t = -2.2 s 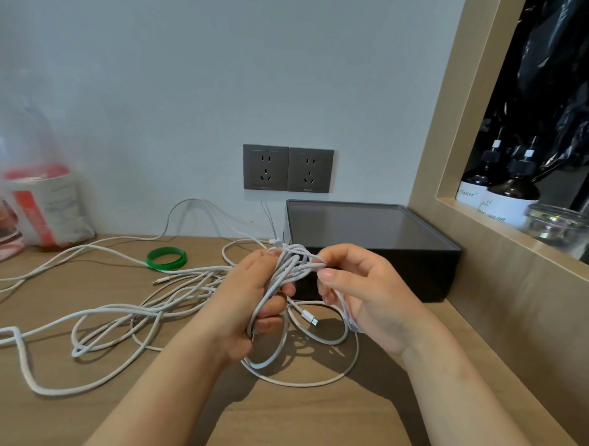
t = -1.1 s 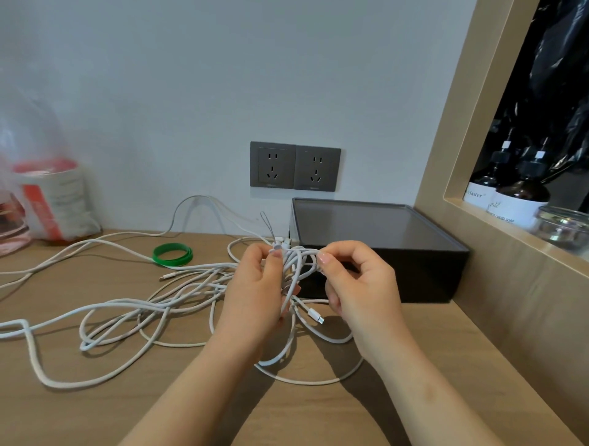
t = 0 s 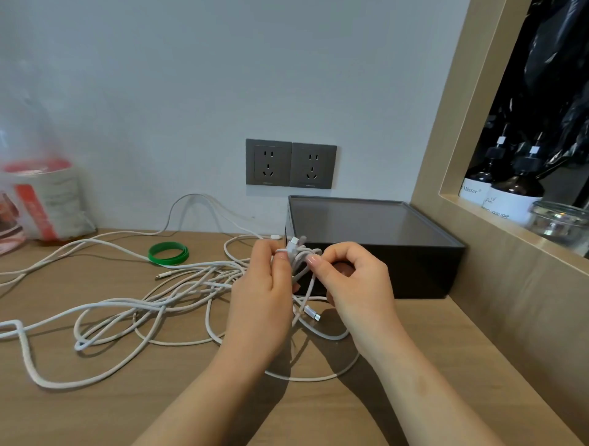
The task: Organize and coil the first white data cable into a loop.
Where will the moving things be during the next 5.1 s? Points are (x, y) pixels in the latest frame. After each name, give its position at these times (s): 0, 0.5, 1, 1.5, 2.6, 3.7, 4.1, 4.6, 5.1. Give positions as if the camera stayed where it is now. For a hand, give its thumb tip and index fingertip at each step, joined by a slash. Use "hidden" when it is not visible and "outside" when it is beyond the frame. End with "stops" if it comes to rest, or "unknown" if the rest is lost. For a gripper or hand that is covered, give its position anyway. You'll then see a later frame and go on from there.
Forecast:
white data cable: (299, 263) (297, 264) (301, 267) (291, 262) (270, 275) (291, 274) (302, 287) (296, 285) (297, 296)
left hand: (281, 244)/(293, 257) (277, 239)/(289, 251) (287, 245)/(294, 258) (275, 243)/(279, 249) (255, 229)/(268, 242) (289, 244)/(298, 272) (311, 263)/(324, 285) (270, 242)/(287, 249) (334, 319)/(319, 313)
right hand: (306, 254)/(311, 261) (314, 248)/(306, 242) (306, 260)/(306, 251) (292, 264)/(293, 253) (298, 275)/(297, 259) (306, 247)/(297, 261) (305, 244)/(300, 260) (306, 249)/(299, 268) (293, 266)/(288, 281)

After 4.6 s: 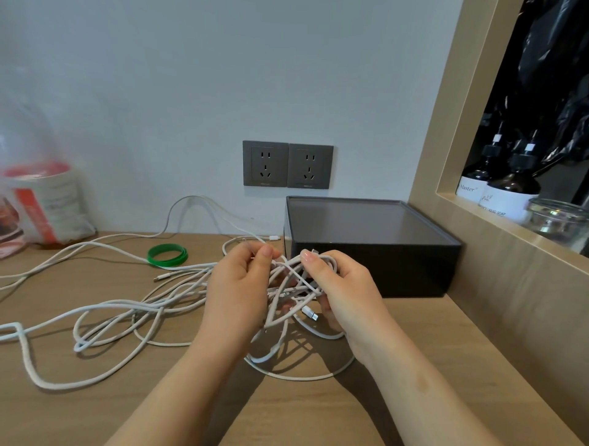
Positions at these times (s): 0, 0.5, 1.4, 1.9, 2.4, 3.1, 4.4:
white data cable: (292, 285) (292, 296) (269, 270) (278, 279) (286, 271) (288, 263) (280, 266)
left hand: (265, 242)/(283, 249) (329, 319)/(315, 312) (298, 269)/(294, 272) (297, 258)/(298, 264) (313, 292)/(302, 244) (307, 282)/(285, 216) (289, 296)/(286, 286)
right hand: (301, 249)/(295, 268) (288, 266)/(284, 281) (291, 275)/(278, 283) (297, 285)/(288, 296) (302, 272)/(295, 281) (305, 266)/(300, 273) (299, 274)/(297, 289)

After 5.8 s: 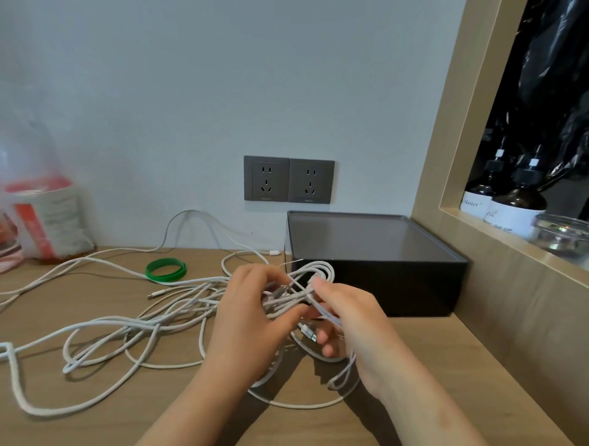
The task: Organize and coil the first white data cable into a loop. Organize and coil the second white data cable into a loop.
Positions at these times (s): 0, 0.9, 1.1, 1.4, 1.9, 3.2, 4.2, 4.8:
white data cable: (296, 290) (439, 344) (449, 354) stops
tangled white cable with green strap: (281, 359) (281, 359) (281, 359) (281, 359) (301, 340) (293, 333) (263, 361) (275, 352)
left hand: (305, 307)/(293, 286) (473, 356)/(453, 349) (438, 335)/(449, 328) (430, 341)/(450, 328) (281, 315)/(286, 305) (286, 275)/(288, 288) (249, 319)/(259, 307) (268, 320)/(271, 323)
right hand: (306, 279)/(295, 304) (470, 341)/(461, 323) (471, 360)/(466, 343) (461, 337)/(456, 311) (323, 317)/(315, 304) (359, 273)/(361, 261) (285, 323)/(283, 332) (338, 303)/(333, 306)

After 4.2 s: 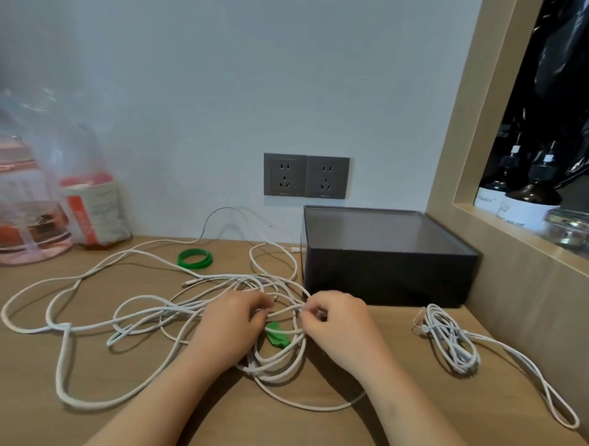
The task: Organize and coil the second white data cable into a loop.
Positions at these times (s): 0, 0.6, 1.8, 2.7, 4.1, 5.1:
white data cable: (207, 292) (207, 292) (228, 293) (319, 148) (381, 122) (400, 89)
tangled white cable with green strap: (279, 336) (289, 329) (271, 337) (345, 329) stops
left hand: (267, 301)/(276, 291) (284, 302)/(287, 305) (200, 268)/(199, 269) (276, 220)/(288, 224) (409, 72)/(411, 47) outside
right hand: (300, 305)/(297, 313) (348, 290)/(344, 292) (298, 303)/(292, 292) (387, 98)/(372, 98) (382, 121)/(390, 124) (423, 84)/(414, 97)

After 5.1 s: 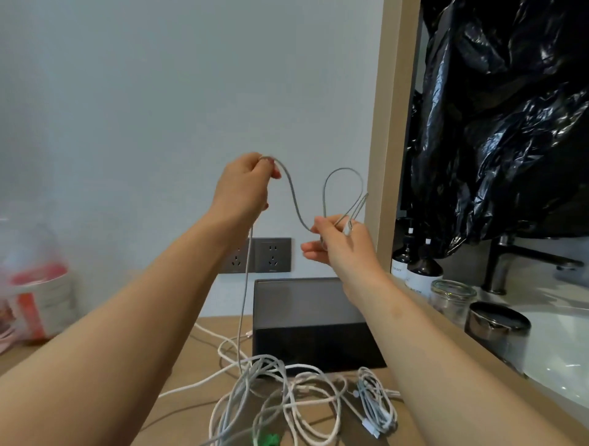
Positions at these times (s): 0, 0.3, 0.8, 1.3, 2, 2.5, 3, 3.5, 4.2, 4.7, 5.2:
white data cable: (302, 221) (340, 197) (295, 191) (291, 337) (313, 366) (344, 338) (319, 325) (249, 363) (289, 357) (280, 346) (274, 336)
tangled white cable with green strap: (281, 400) (281, 400) (281, 400) (281, 400) (281, 400) (254, 420) (237, 421) stops
left hand: (265, 158)/(278, 170) (254, 228)/(256, 233) (241, 177)/(252, 172) (224, 343)/(208, 326) (288, 368)/(288, 367) (259, 367)/(255, 364) (264, 337)/(278, 342) (199, 322)/(212, 326) (261, 344)/(256, 351) (290, 356)/(289, 372) (264, 349)/(267, 363)
right hand: (318, 214)/(312, 225) (389, 183)/(383, 191) (347, 224)/(341, 230) (344, 335)/(348, 330) (320, 333)/(333, 356) (396, 318)/(395, 354) (280, 343)/(284, 344) (263, 364)/(277, 380) (303, 332)/(299, 350) (292, 336)/(293, 347) (294, 333)/(295, 340)

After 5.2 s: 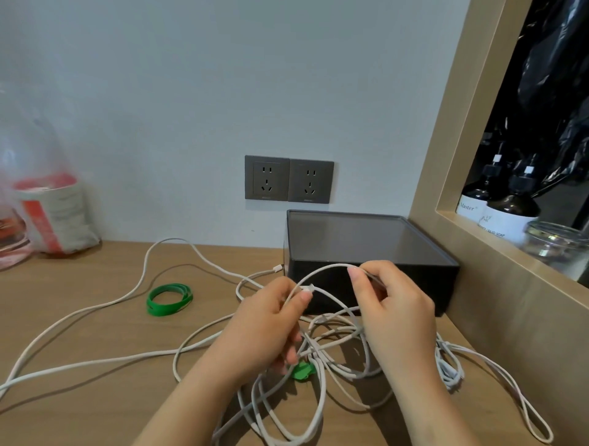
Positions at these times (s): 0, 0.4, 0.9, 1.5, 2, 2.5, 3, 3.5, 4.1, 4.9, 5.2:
white data cable: (322, 269) (295, 268) (269, 280) (278, 294) (321, 293) (279, 280) (284, 249) (269, 283) (259, 280) (229, 282) (216, 280)
left hand: (308, 283)/(310, 299) (294, 255)/(291, 276) (255, 252)/(272, 261) (216, 237)/(226, 247) (336, 327)/(327, 302) (283, 269)/(295, 281) (279, 257)/(275, 276) (297, 268)/(293, 271) (262, 252)/(271, 255) (196, 233)/(203, 257) (212, 235)/(209, 253)
right hand: (350, 267)/(348, 276) (317, 284)/(311, 289) (297, 299)/(285, 292) (367, 267)/(358, 281) (336, 276)/(333, 282) (329, 286)/(332, 289) (367, 266)/(347, 286) (295, 307)/(286, 327) (291, 310)/(286, 323) (413, 256)/(411, 266) (336, 284)/(342, 278)

